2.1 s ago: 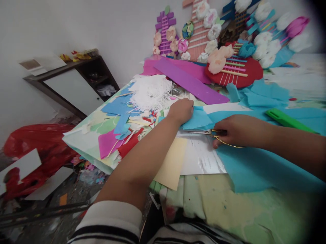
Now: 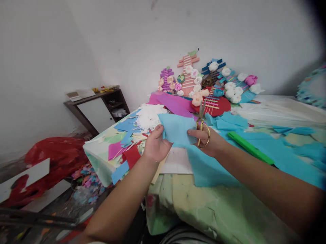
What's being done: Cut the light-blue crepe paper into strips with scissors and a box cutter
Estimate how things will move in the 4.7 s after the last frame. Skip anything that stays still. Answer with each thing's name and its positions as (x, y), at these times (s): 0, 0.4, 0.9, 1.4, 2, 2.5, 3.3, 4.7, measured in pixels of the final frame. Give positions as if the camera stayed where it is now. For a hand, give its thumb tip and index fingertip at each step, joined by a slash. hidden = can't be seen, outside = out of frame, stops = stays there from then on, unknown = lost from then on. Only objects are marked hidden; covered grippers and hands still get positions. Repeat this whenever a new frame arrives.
gold-handled scissors: (201, 123) (214, 123) (260, 146) (244, 145) (244, 147) (250, 151) (263, 156) (252, 168)
small light-blue crepe paper piece: (178, 130) (204, 137) (214, 140) (210, 140) (213, 142) (214, 144) (225, 154) (214, 161)
left hand: (165, 126)/(170, 124) (207, 133)/(203, 129) (215, 124)/(213, 125) (215, 127)/(213, 128) (217, 129)/(214, 132) (219, 130)/(216, 134) (239, 134)/(233, 136) (228, 140)/(223, 141)
right hand: (187, 132)/(189, 133) (206, 138)/(205, 132) (247, 155)/(256, 157) (234, 155)/(243, 156) (235, 157)/(251, 158) (242, 161)/(254, 164) (266, 165)/(261, 171) (247, 178)/(240, 173)

